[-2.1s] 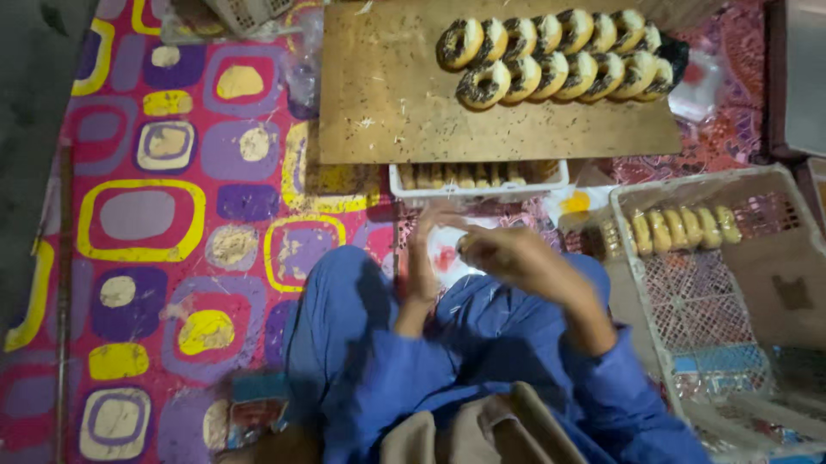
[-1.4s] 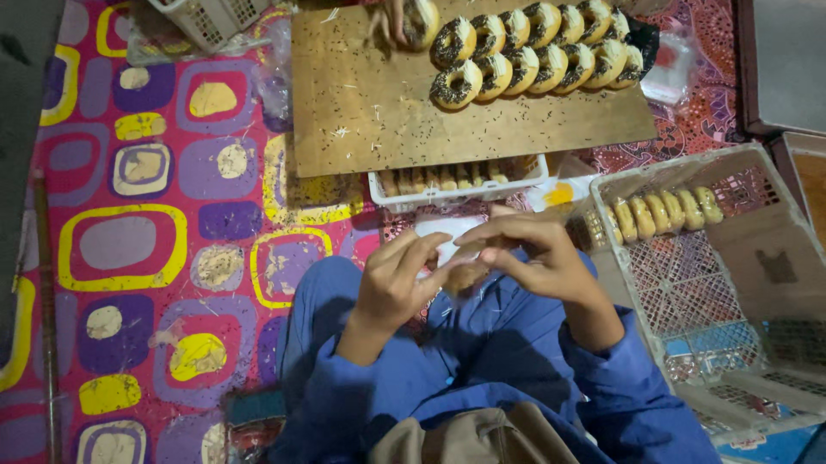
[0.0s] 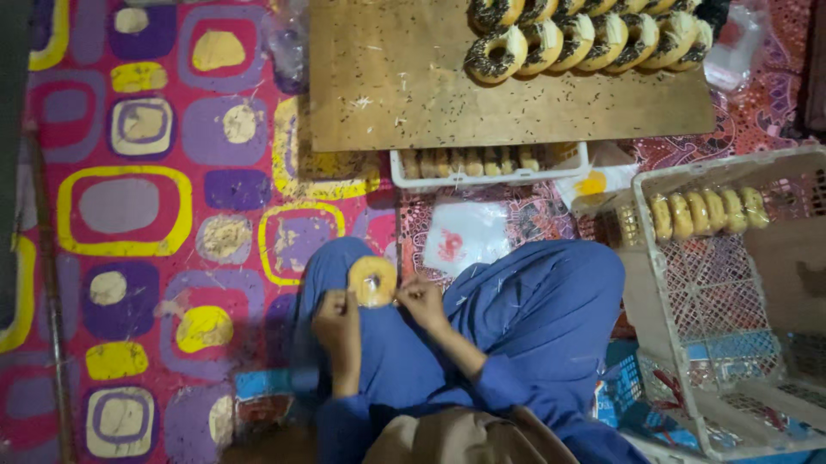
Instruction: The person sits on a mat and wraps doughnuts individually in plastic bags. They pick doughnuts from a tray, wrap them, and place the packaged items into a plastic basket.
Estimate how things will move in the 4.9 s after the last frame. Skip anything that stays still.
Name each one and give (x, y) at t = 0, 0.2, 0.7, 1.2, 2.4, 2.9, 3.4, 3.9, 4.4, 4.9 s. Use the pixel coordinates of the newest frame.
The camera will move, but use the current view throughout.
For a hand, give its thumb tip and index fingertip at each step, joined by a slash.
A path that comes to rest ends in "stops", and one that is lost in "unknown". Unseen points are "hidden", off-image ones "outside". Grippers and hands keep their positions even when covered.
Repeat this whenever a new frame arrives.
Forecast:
sprinkled doughnut in clear bag: (373, 281) (388, 253) (407, 229) (407, 229) (407, 229) (407, 229) (407, 229) (407, 229) hidden hidden
chocolate sprinkle doughnut: (496, 55) (496, 55) (496, 55) (498, 68) (425, 233) (518, 307) (436, 327) (379, 299) (406, 227) (402, 237)
clear plastic bag with red logo: (465, 237) (455, 238) (465, 236) (362, 204) (420, 241) (532, 345) (442, 359) (379, 302) (406, 225) hidden
clear plastic bag with red logo: hidden hidden hidden hidden hidden hidden hidden (468, 245) (460, 242) (438, 204)
left hand: (349, 283)/(346, 291) (372, 253)/(365, 259) (495, 244)/(492, 216) (341, 206)/(355, 200) (432, 238)/(454, 219) (516, 304)/(508, 295) (414, 307)/(413, 301) (354, 301)/(352, 312) (418, 226)/(400, 211) (424, 204)/(429, 193)
right hand: (403, 275)/(409, 275) (451, 234)/(452, 227) (490, 251)/(478, 236) (503, 114)/(512, 54) (468, 274)/(500, 210) (565, 289)/(561, 274) (560, 244)/(557, 215) (414, 292)/(416, 304) (454, 242)/(459, 240) (473, 262)/(460, 216)

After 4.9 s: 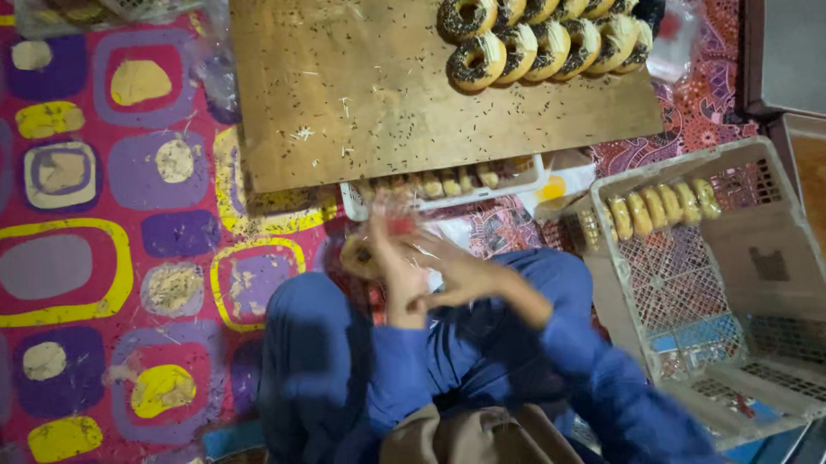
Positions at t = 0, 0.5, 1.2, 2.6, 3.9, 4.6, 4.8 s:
chocolate sprinkle doughnut: (476, 62) (429, 165) (397, 265) (399, 353) (368, 251) (375, 264) (375, 264)
clear plastic bag with red logo: (400, 228) (322, 240) (393, 274) (400, 373) (368, 253) hidden hidden
clear plastic bag with red logo: hidden hidden hidden hidden (422, 258) (509, 221) (443, 210)
left hand: (387, 226)/(392, 213) (288, 237)/(304, 222) (383, 264)/(386, 224) (360, 293)/(365, 293) (396, 257)/(343, 234) (511, 271)/(502, 244) (420, 206)/(417, 189)
right hand: (443, 280)/(425, 234) (437, 183)/(462, 110) (434, 307)/(456, 246) (461, 294)/(447, 258) (425, 253)/(425, 246) (499, 260)/(506, 226) (465, 254)/(455, 220)

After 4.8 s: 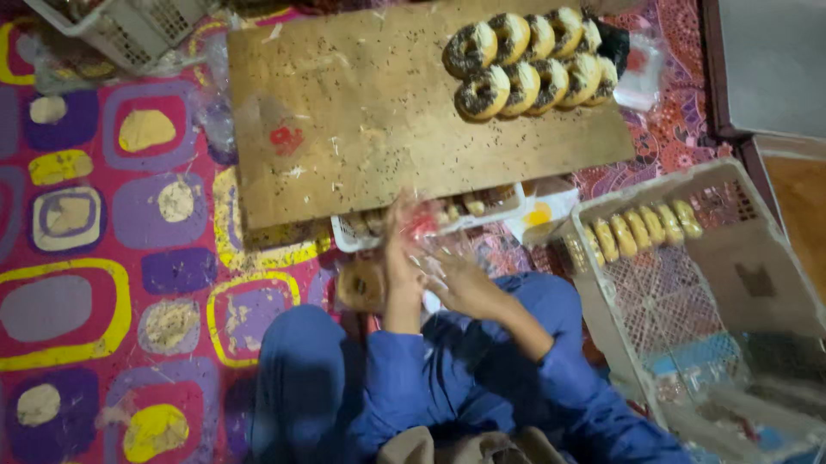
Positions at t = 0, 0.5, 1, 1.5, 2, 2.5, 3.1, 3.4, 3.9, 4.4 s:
chocolate sprinkle doughnut: (481, 94) (437, 144) (411, 291) (390, 286) (473, 392) (460, 396) (431, 381) (362, 390) (336, 357) (368, 268)
clear plastic bag with red logo: (421, 228) (330, 249) (364, 261) (385, 270) (472, 370) (458, 367) (431, 358) (365, 378) (340, 357) (370, 267)
left hand: (399, 225)/(396, 210) (312, 238)/(317, 231) (347, 257)/(357, 241) (386, 283)/(399, 243) (448, 299)/(443, 281) (433, 382)/(438, 354) (410, 409)/(413, 391) (317, 333)/(316, 327) (319, 362)/(316, 373) (354, 262)/(360, 261)
right hand: (445, 270)/(432, 238) (448, 171)/(450, 105) (422, 310)/(438, 250) (419, 319)/(459, 247) (489, 330)/(477, 274) (455, 357)/(458, 349) (467, 352)/(466, 344) (457, 309)/(440, 260) (364, 355)/(373, 366) (353, 283)/(370, 261)

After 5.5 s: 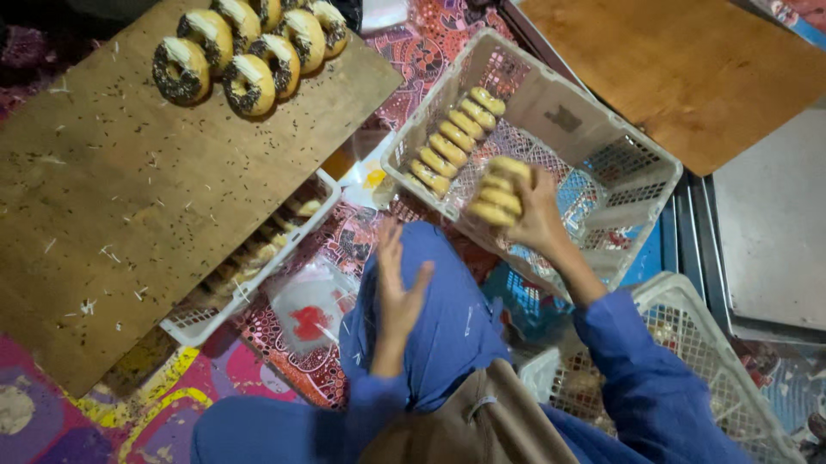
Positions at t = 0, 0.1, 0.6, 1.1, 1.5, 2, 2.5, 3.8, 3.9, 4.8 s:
sprinkled doughnut in clear bag: (490, 214) (486, 194) hidden hidden hidden hidden hidden hidden hidden hidden
chocolate sprinkle doughnut: (497, 198) (493, 181) hidden hidden hidden hidden hidden hidden hidden hidden
chocolate sprinkle doughnut: (249, 85) (249, 85) (249, 85) (249, 85) (249, 85) (249, 85) (249, 85) (271, 365) (270, 346) (355, 382)
clear plastic bag with red logo: (314, 309) (314, 309) (314, 309) (311, 314) (316, 303) (306, 303) (284, 312) (251, 346) (255, 344) (357, 374)
left hand: (430, 267)/(384, 226) (380, 268)/(356, 237) (186, 445)/(188, 425) (292, 354)/(276, 339) (331, 313)/(306, 307) (303, 291)/(274, 300) (232, 325)/(232, 303) (198, 385)/(198, 333) (217, 377)/(210, 329) (306, 362)/(297, 355)
right hand: (493, 227)/(500, 178) (492, 210)/(495, 164) (474, 170)/(478, 151) (341, 276)/(334, 259) (313, 282)/(313, 278) (324, 291)/(318, 288) (324, 332)/(282, 306) (293, 384)/(260, 313) (278, 386)/(248, 314) (331, 351)/(293, 317)

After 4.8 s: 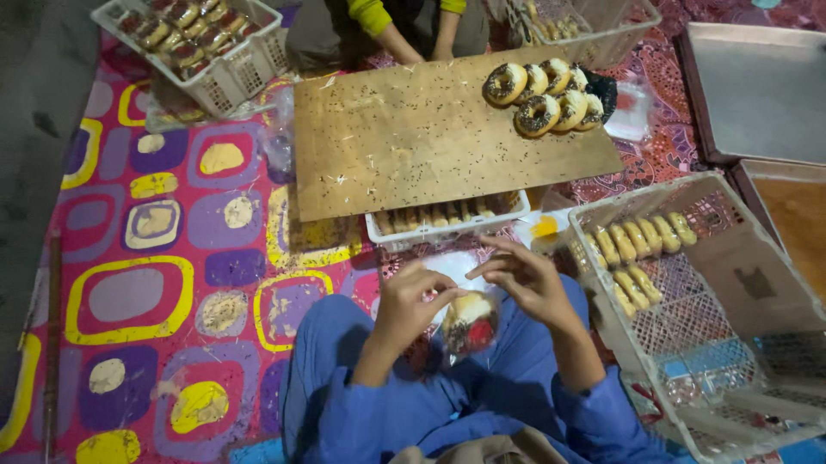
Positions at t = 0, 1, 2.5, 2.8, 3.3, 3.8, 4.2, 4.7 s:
chocolate sprinkle doughnut: (470, 324) (361, 313) (392, 286) stops
clear plastic bag with red logo: (470, 324) (361, 312) (391, 285) (391, 285) (391, 285) (391, 285) (391, 285) hidden
clear plastic bag with red logo: hidden hidden (442, 279) (443, 289) (457, 291) (468, 283) (489, 250) (376, 225)
left hand: (450, 285)/(447, 277) (328, 297)/(328, 300) (436, 318)/(433, 307) (449, 323)/(440, 299) (452, 290)/(423, 263) (462, 276)/(465, 270) (510, 266)/(519, 251) (352, 215)/(367, 211)
right hand: (484, 277)/(478, 240) (385, 298)/(391, 300) (440, 282)/(442, 266) (446, 282)/(444, 274) (463, 273)/(457, 268) (483, 293)/(470, 280) (500, 272)/(496, 247) (516, 162)/(518, 121)

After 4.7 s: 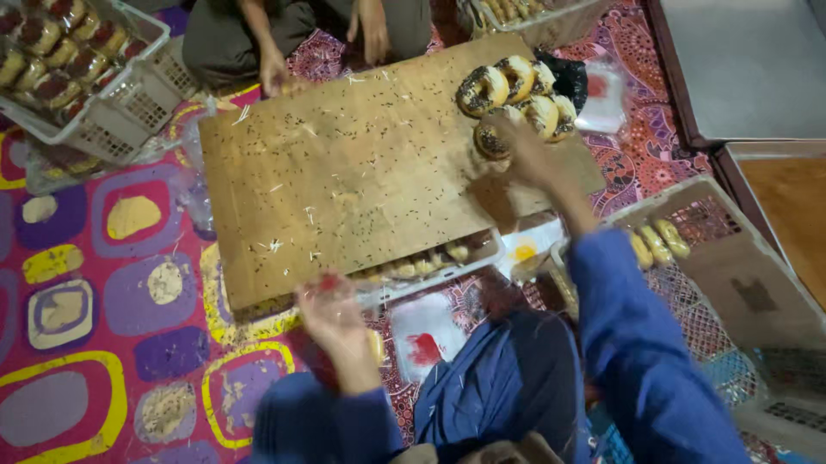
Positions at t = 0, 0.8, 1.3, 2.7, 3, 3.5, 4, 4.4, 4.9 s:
chocolate sprinkle doughnut: (497, 133) (452, 318) (396, 352) (375, 463) (370, 426) (336, 413) (359, 337) (357, 346) (357, 355)
clear plastic bag with red logo: (330, 291) (370, 317) (390, 350) (376, 456) (370, 427) (337, 412) (359, 336) (357, 345) (357, 355)
clear plastic bag with red logo: hidden hidden hidden (428, 325) (428, 325) (428, 325) (414, 329) (419, 332) (440, 355)
left hand: (300, 287)/(317, 277) (336, 320)/(351, 304) (377, 359)/(388, 305) outside (324, 421)/(321, 419) (319, 435)/(318, 447) (365, 352)/(349, 332) (391, 338)/(372, 320) (431, 329)/(433, 323)
right hand: (485, 188)/(482, 138) (451, 358)/(478, 276) (410, 393)/(443, 324) (468, 338)/(463, 327) (429, 406)/(408, 370) (396, 378)/(401, 382) (422, 320)/(414, 298) (417, 328)/(413, 309) (452, 357)/(442, 341)

